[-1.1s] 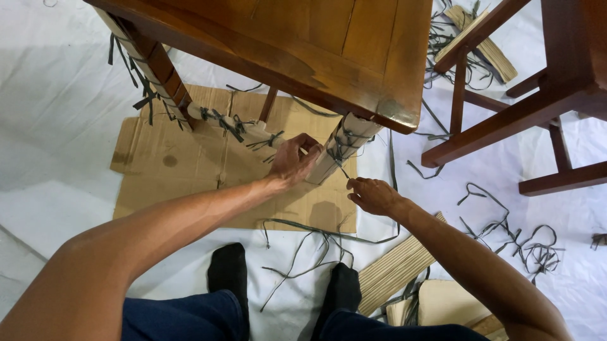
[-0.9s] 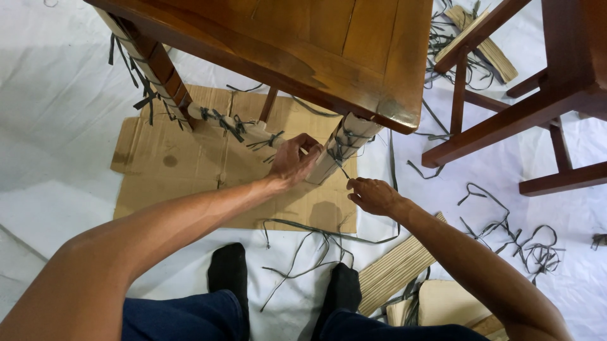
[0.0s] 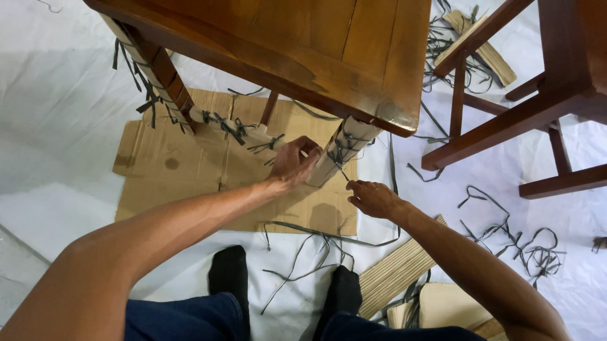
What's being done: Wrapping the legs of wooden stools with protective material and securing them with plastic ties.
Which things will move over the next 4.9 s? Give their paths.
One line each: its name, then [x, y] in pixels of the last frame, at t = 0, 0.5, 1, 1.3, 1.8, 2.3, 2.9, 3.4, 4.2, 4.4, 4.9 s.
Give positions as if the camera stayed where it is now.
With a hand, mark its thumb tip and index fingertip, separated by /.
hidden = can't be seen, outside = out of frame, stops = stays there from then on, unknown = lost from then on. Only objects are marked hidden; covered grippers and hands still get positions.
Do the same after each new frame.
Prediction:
left hand: [319, 148]/[317, 152] [319, 150]/[316, 151] [317, 150]/[314, 152] [317, 151]/[313, 151] [303, 179]/[302, 160] [282, 188]/[293, 170] [278, 193]/[290, 177] stops

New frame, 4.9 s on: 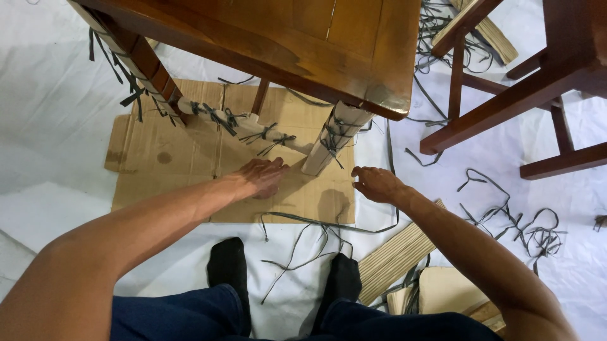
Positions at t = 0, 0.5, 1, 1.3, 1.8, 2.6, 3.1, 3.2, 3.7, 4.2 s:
left hand: [273, 184]/[285, 168] [273, 185]/[284, 170] [272, 184]/[284, 170] [274, 181]/[284, 171] [273, 185]/[286, 170] [273, 181]/[284, 171] [271, 184]/[282, 171] [270, 184]/[281, 171] [269, 189]/[279, 180] [265, 190]/[273, 175]
right hand: [356, 185]/[355, 176] [356, 185]/[355, 177] [356, 186]/[356, 177] [356, 185]/[356, 178] [355, 185]/[355, 178] [355, 186]/[355, 178] [353, 185]/[355, 177] [353, 184]/[354, 176] [359, 183]/[359, 176] [412, 197]/[413, 189]

